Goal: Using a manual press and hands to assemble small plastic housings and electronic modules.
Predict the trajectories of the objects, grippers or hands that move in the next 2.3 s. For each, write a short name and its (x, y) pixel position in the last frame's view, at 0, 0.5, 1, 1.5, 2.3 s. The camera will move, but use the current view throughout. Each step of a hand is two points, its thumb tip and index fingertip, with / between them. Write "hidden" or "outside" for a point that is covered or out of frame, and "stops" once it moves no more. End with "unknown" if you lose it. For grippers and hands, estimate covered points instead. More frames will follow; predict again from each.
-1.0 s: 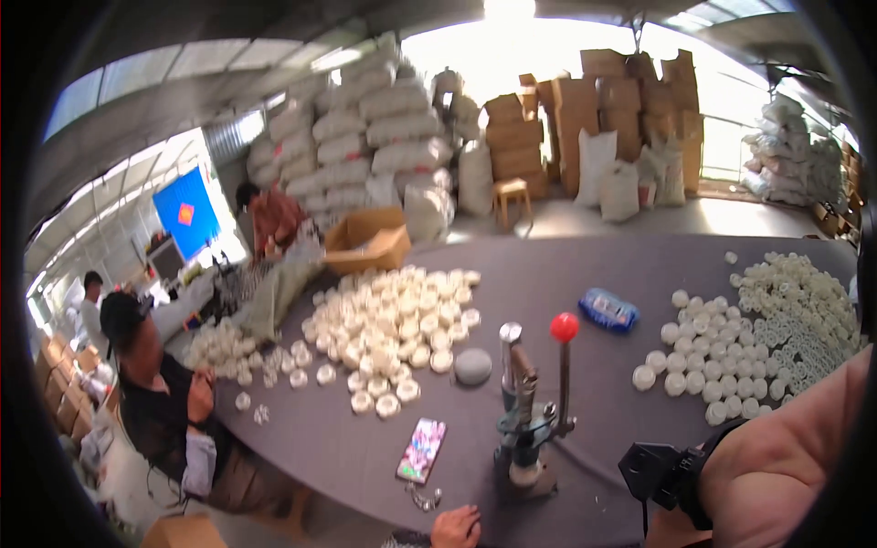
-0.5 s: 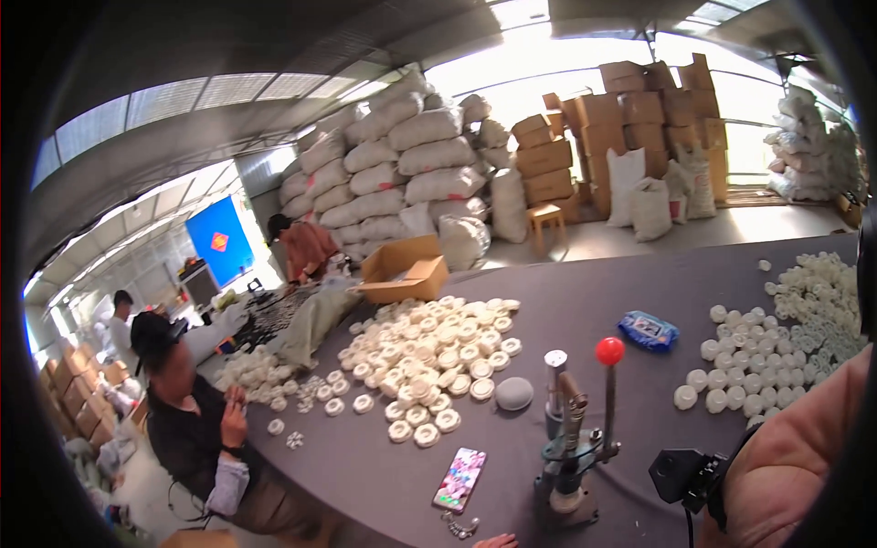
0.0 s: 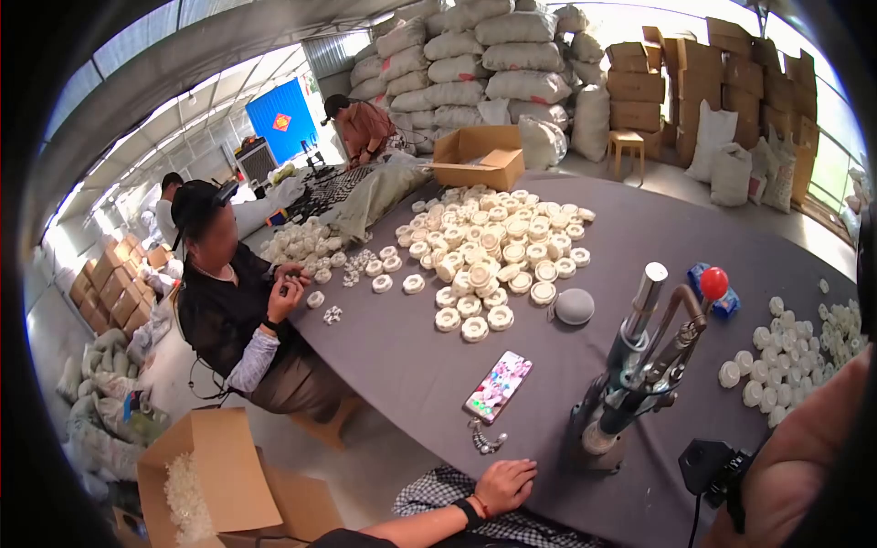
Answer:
left hand: (530, 481)/(534, 470) (526, 484)/(530, 469) (594, 462)/(594, 420) (587, 468)/(588, 443) (602, 462)/(591, 424)

